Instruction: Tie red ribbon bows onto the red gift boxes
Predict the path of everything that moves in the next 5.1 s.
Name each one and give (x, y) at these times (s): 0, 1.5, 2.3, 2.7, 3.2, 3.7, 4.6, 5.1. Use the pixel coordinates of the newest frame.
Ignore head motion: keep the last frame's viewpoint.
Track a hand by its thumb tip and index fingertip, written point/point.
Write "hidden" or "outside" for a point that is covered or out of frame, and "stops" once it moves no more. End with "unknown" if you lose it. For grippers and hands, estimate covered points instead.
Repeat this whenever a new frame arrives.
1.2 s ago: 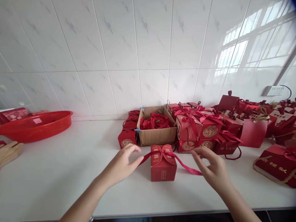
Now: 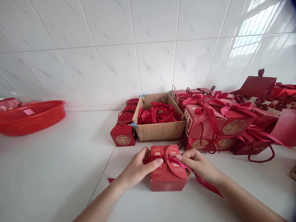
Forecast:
red gift box with gold characters: (168, 170) (169, 193) (171, 181) (170, 181) (172, 175) (172, 177) (168, 176) (166, 175)
red satin ribbon: (166, 158) (163, 147) (165, 140) (165, 141) (174, 149) (176, 155) (176, 160) (167, 160)
left hand: (162, 158)/(156, 156) (148, 97)/(170, 107) (156, 101)/(164, 90) (163, 103)/(169, 88) (174, 162)/(170, 151) (174, 167)/(174, 156) (172, 167)/(173, 155) (152, 150)/(146, 158)
right hand: (176, 157)/(190, 172) (193, 116)/(197, 133) (178, 96)/(190, 114) (178, 97)/(183, 111) (189, 90)/(188, 114) (195, 94)/(198, 115) (189, 144)/(206, 150) (182, 137)/(201, 140)

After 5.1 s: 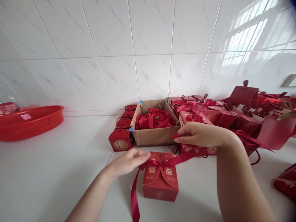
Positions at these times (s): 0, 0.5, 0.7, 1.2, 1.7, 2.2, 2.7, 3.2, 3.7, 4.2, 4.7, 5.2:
red gift box with gold characters: (160, 177) (160, 176) (162, 174) (161, 180) (164, 181) (160, 179) (160, 179) (167, 178) (170, 175) (167, 176) stops
red satin ribbon: (162, 163) (160, 162) (161, 160) (157, 161) (161, 150) (158, 150) (159, 152) (165, 161) (174, 156) (173, 160) (173, 161) (170, 161)
left hand: (148, 154)/(143, 162) (152, 160)/(138, 167) (151, 159)/(140, 167) (128, 122)/(140, 132) (148, 107)/(148, 115) (149, 99)/(148, 116) (152, 100)/(148, 117) (148, 105)/(156, 125) (169, 164)/(165, 153) (166, 166)/(167, 160) (166, 166)/(156, 167) (165, 164)/(152, 162)
right hand: (174, 141)/(191, 144) (180, 150)/(195, 150) (182, 151)/(196, 151) (179, 113)/(184, 128) (177, 101)/(178, 113) (179, 103)/(182, 112) (181, 100)/(184, 114) (184, 98)/(183, 117) (184, 113)/(197, 131) (192, 133)/(207, 143) (192, 138)/(210, 141) (189, 136)/(208, 135)

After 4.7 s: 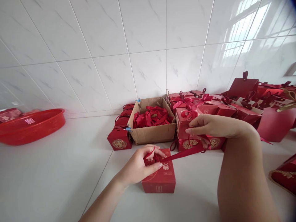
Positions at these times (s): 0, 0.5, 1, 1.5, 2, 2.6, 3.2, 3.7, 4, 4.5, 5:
red gift box with gold characters: (160, 173) (159, 174) (158, 168) (157, 169) (155, 168) (159, 171) (160, 171) (159, 172) (158, 173) (159, 175) (160, 172)
red satin ribbon: (166, 158) (164, 159) (157, 156) (156, 156) (156, 156) (161, 158) (163, 161) (165, 158) (163, 152) (160, 150) (159, 150)
left hand: (161, 163)/(151, 164) (160, 161)/(147, 159) (132, 138)/(118, 147) (131, 139)/(117, 148) (136, 141)/(133, 136) (162, 177)/(161, 158) (162, 177)/(162, 158) (162, 176)/(163, 157) (162, 177)/(163, 159) (161, 141)/(159, 142) (150, 144)/(147, 145)
right hand: (185, 135)/(203, 137) (183, 133)/(202, 131) (181, 133)/(200, 131) (185, 135)/(201, 136) (178, 143)/(177, 145) (166, 159)/(176, 157) (167, 159)/(178, 154) (167, 155)/(174, 164) (168, 149)/(161, 149) (161, 149)/(164, 145) (161, 151)/(160, 155)

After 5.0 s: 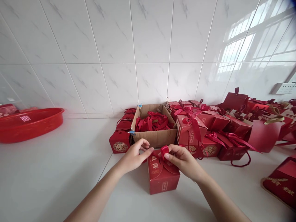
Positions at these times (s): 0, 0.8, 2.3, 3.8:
red gift box with gold characters: (163, 173) (162, 176) (164, 176) (160, 182)
red satin ribbon: (162, 153) (156, 156) (160, 153) (160, 158)
left hand: (154, 147)/(150, 148) (147, 156)/(139, 162) (160, 155)/(156, 156) (159, 156)/(157, 159)
right hand: (164, 153)/(163, 157) (162, 154)/(164, 162) (162, 154)/(169, 154) (159, 158)/(162, 166)

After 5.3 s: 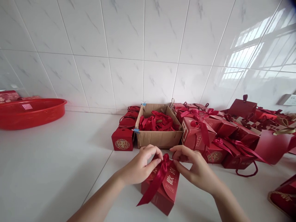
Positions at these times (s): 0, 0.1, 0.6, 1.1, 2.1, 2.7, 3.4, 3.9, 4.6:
left hand: (159, 159)/(162, 163) (160, 159)/(162, 163) (161, 162)/(163, 164) (157, 155)/(160, 159) (163, 164)/(159, 169) (162, 162)/(154, 163) (163, 167)/(154, 164) (163, 167)/(154, 163) (168, 165)/(151, 165)
right hand: (176, 162)/(171, 154) (177, 164)/(172, 156) (170, 165)/(161, 159) (173, 168)/(157, 171) (172, 168)/(158, 174) (173, 166)/(160, 172) (172, 156)/(169, 153) (171, 157)/(167, 152) (174, 155)/(176, 162)

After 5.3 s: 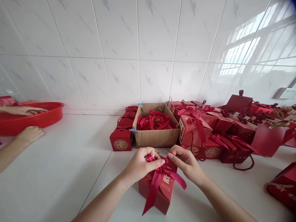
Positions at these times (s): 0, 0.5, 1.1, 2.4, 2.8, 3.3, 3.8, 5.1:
left hand: (166, 161)/(148, 162) (166, 168)/(153, 164) (164, 155)/(154, 165) (159, 159)/(149, 164) (162, 159)/(150, 165) (167, 167)/(156, 171) (167, 169)/(156, 170) (162, 154)/(157, 165)
right hand: (169, 154)/(174, 162) (170, 155)/(177, 164) (168, 162)/(167, 153) (166, 170)/(166, 167) (170, 157)/(176, 166) (171, 154)/(178, 164) (171, 154)/(178, 163) (163, 171)/(164, 174)

